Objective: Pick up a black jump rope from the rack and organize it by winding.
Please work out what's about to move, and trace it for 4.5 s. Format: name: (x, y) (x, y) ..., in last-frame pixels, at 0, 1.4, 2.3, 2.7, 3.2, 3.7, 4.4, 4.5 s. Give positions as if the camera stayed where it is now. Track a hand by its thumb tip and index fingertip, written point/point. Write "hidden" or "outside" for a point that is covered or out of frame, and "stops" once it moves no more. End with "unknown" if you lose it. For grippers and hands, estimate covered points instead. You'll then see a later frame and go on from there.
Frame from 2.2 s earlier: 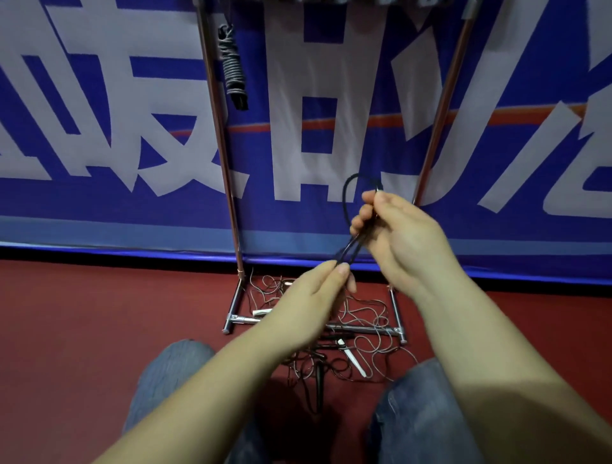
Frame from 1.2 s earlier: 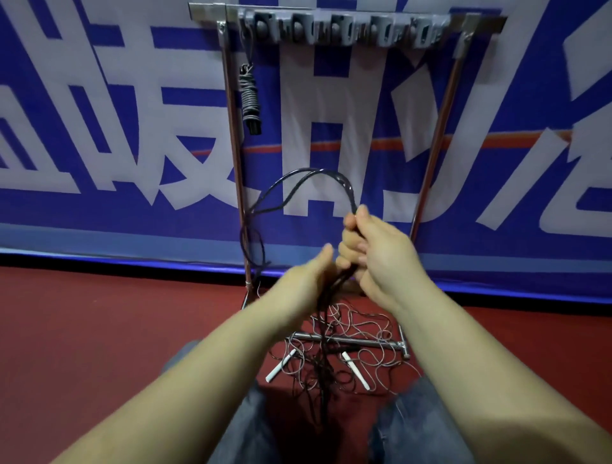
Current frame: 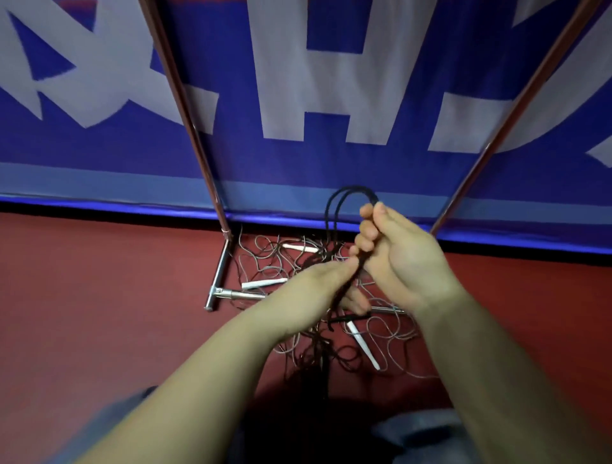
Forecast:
black jump rope: (349, 263) (342, 260) (310, 254) (356, 269) (324, 266) (355, 261) (348, 260) (345, 253)
left hand: (356, 262)/(371, 284) (351, 256)/(358, 273) (262, 206)/(276, 205) (356, 256)/(373, 269) (301, 216)/(310, 216) (360, 272)/(364, 291) (351, 272)/(371, 285) (346, 268)/(367, 280)
right hand: (372, 205)/(359, 214) (379, 211)/(364, 217) (319, 251)/(315, 276) (381, 211)/(376, 219) (316, 256)/(305, 270) (383, 212)/(371, 216) (379, 206)/(370, 196) (376, 206)/(362, 223)

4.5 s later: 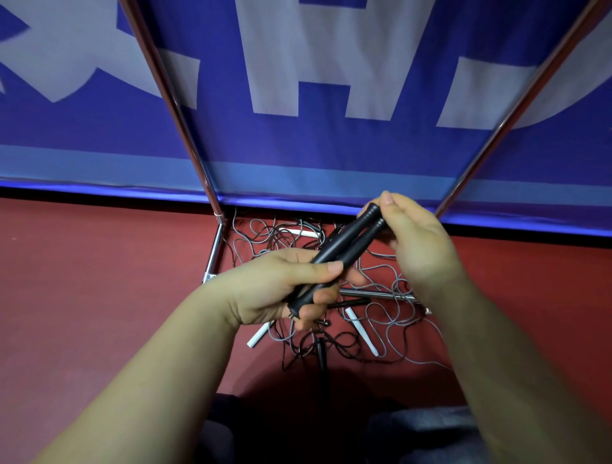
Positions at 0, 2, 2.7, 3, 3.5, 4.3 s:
black jump rope: (342, 251) (335, 259) (347, 223) (340, 226) (297, 243) (324, 231)
left hand: (344, 270)/(369, 285) (339, 252)/(367, 289) (330, 211)/(315, 203) (310, 205)/(315, 206) (264, 220)/(273, 228) (301, 227)/(297, 247)
right hand: (380, 192)/(364, 214) (328, 213)/(331, 243) (374, 184)/(354, 206) (360, 193)/(360, 224) (273, 276)/(282, 292) (310, 248)/(316, 294)

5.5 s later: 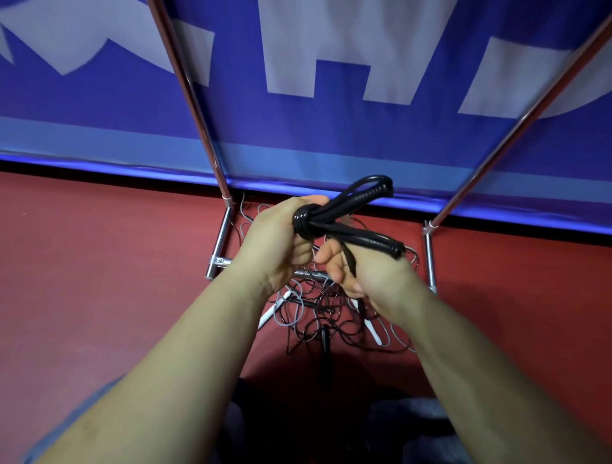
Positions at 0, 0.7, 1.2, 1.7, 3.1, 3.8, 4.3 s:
black jump rope: (335, 219) (332, 269) (332, 233) (306, 220) (325, 224) (313, 239) (324, 234)
left hand: (316, 208)/(328, 223) (312, 236)/(329, 244) (317, 207)/(327, 222) (271, 198)/(287, 196) (304, 198)/(312, 215) (285, 209)/(301, 205) (309, 206)/(321, 216)
right hand: (333, 236)/(318, 263) (330, 249)/(347, 261) (334, 249)/(329, 266) (308, 258)/(297, 283) (336, 239)/(326, 255) (320, 255)/(340, 256) (336, 227)/(336, 268)

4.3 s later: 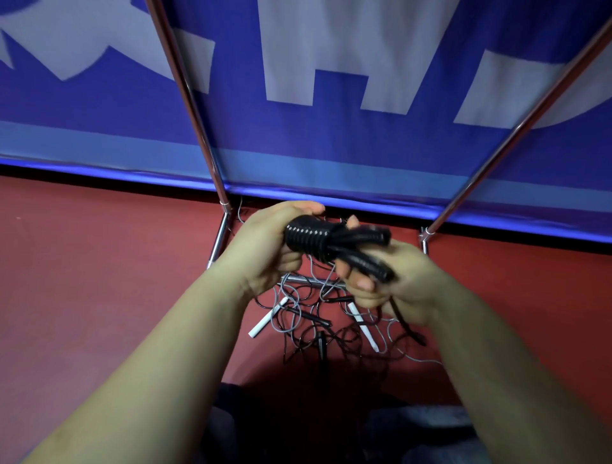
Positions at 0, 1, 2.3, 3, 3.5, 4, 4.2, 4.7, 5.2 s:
black jump rope: (325, 241) (317, 247) (340, 221) (341, 232) (294, 222) (354, 275) (359, 259) (289, 215) (327, 281)
left hand: (309, 213)/(322, 223) (286, 212)/(303, 211) (319, 196)/(328, 194) (349, 267)/(344, 250) (301, 250)/(294, 234) (342, 309)/(351, 288) (360, 299)/(365, 272) (310, 243)/(299, 232) (309, 288)/(318, 276)
right hand: (337, 235)/(337, 276) (340, 237)/(352, 241) (368, 204)/(370, 232) (347, 213)/(340, 220) (336, 242)/(344, 259) (368, 227)/(373, 247) (366, 218)/(376, 249) (338, 241)/(323, 263) (317, 272)/(333, 286)

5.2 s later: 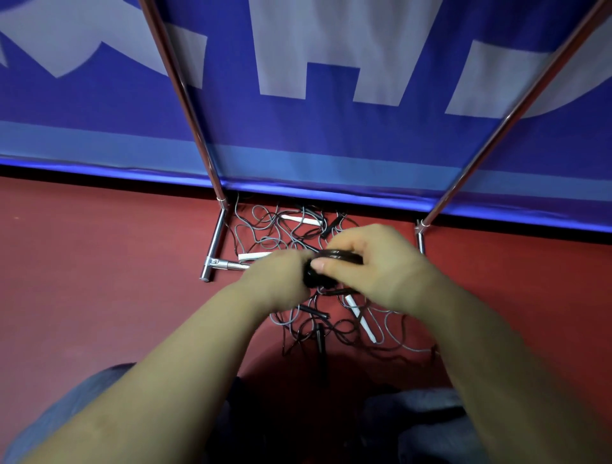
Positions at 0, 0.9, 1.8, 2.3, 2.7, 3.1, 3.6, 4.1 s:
black jump rope: (320, 271) (248, 397) hidden hidden hidden hidden hidden hidden
left hand: (304, 279)/(313, 267) (241, 386)/(249, 352) unknown
right hand: (310, 260)/(325, 274) outside unknown

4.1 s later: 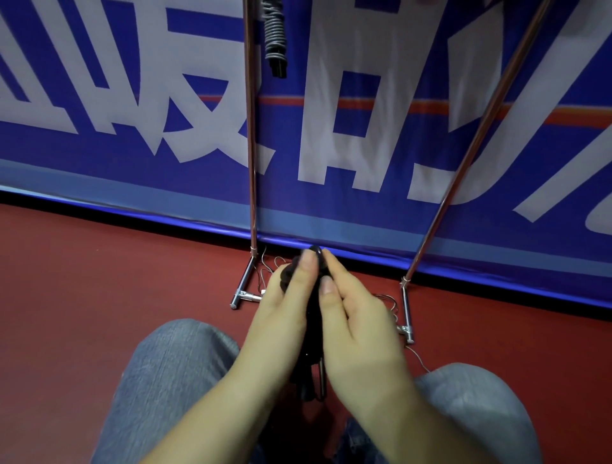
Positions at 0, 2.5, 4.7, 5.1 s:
black jump rope: (311, 320) outside outside outside
left hand: (321, 259)/(338, 263) (394, 397)/(410, 393) unknown
right hand: (318, 278)/(313, 243) (380, 385)/(322, 345) outside (390, 454)/(376, 447)

